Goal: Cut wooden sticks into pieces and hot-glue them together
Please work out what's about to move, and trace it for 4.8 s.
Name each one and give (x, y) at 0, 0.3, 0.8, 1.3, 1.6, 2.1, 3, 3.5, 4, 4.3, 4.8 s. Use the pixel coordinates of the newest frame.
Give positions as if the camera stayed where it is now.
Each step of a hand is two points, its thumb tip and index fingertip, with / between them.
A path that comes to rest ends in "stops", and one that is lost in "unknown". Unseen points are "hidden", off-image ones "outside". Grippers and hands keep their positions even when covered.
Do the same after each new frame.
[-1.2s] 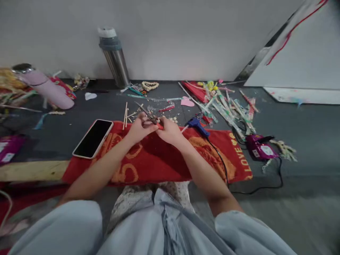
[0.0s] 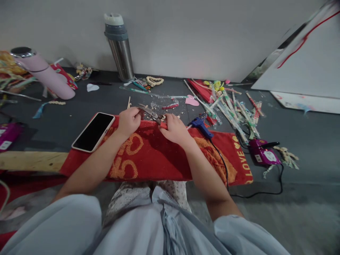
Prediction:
short wooden stick: hidden hidden hidden (141, 106) (141, 107) (141, 107) hidden hidden (146, 101) (143, 104) (142, 104)
left hand: (138, 114)/(142, 118) (138, 115)/(142, 117) (143, 111)/(144, 114) (163, 130)/(160, 121) (163, 128)/(158, 124) (163, 128)/(159, 125) (137, 114)/(140, 118) (141, 113)/(142, 118) (165, 128)/(162, 120) (168, 124)/(161, 125) (167, 125)/(160, 125)
right hand: (162, 128)/(164, 120) (162, 127)/(163, 121) (159, 125)/(163, 124) (158, 129)/(156, 121) (159, 129)/(157, 123) (159, 129)/(157, 124) (162, 128)/(163, 118) (162, 128)/(162, 121) (159, 126)/(159, 125) (157, 126)/(155, 122) (157, 126)/(155, 124)

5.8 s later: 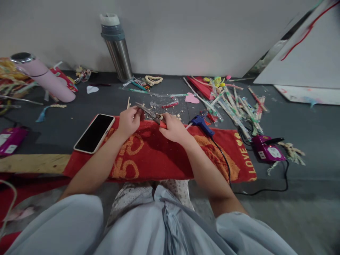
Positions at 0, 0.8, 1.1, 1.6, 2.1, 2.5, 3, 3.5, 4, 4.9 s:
left hand: (141, 110)/(142, 118) (143, 109)/(141, 119) (144, 109)/(149, 114) (165, 128)/(160, 125) (164, 127)/(160, 125) (162, 125)/(160, 121) (143, 109)/(144, 114) (143, 109)/(143, 118) (142, 107)/(143, 117) (164, 127)/(158, 125)
right hand: (161, 128)/(160, 120) (162, 128)/(160, 119) (161, 125)/(161, 123) (158, 127)/(157, 122) (159, 127)/(158, 124) (159, 126)/(158, 120) (161, 127)/(161, 122) (163, 128)/(160, 117) (162, 127)/(161, 122) (158, 128)/(154, 117)

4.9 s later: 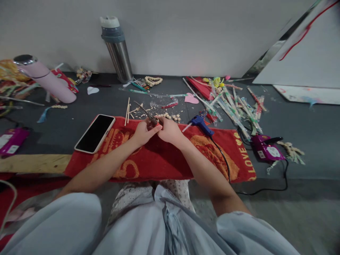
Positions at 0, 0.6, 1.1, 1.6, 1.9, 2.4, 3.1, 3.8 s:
left hand: (164, 127)/(157, 125) (162, 128)/(157, 124) (144, 111)/(143, 109) (138, 113)/(143, 114) (139, 113)/(142, 115) (141, 111)/(144, 114) (163, 128)/(158, 124) (164, 124)/(158, 124)
right hand: (158, 128)/(153, 118) (157, 128)/(153, 119) (162, 125)/(163, 118) (162, 127)/(162, 115) (163, 127)/(162, 115) (163, 126)/(161, 120) (158, 129)/(153, 121) (157, 125)/(158, 125)

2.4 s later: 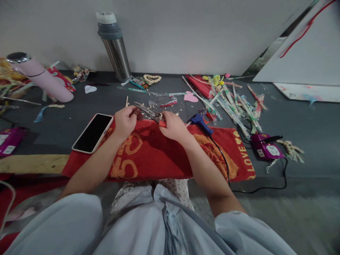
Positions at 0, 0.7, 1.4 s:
left hand: (139, 110)/(142, 113) (162, 127)/(156, 123) (163, 123)/(157, 124)
right hand: (161, 125)/(160, 119) (156, 128)/(151, 120) (156, 124)/(156, 124)

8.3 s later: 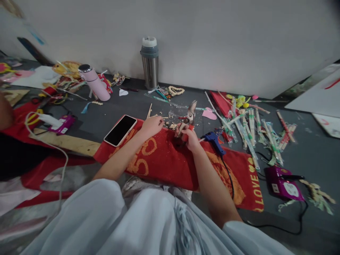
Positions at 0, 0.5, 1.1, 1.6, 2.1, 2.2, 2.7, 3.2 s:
left hand: (163, 122)/(162, 124) (152, 114)/(153, 114) (132, 97)/(127, 97) (136, 101)/(133, 100) (151, 114)/(146, 115) (152, 116)/(146, 117) (148, 112)/(144, 111) (150, 120)/(147, 121)

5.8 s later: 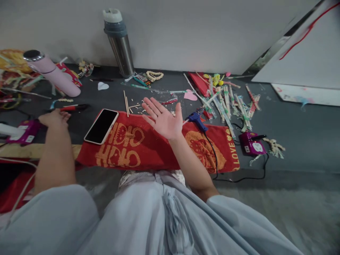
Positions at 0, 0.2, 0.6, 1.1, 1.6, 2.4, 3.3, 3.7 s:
right hand: (179, 101)/(152, 97) (180, 101)/(153, 97) (172, 105)/(152, 102) (168, 107)/(165, 110) (175, 99)/(156, 105) (176, 104)/(155, 112) (176, 102)/(156, 108) (167, 110)/(162, 110)

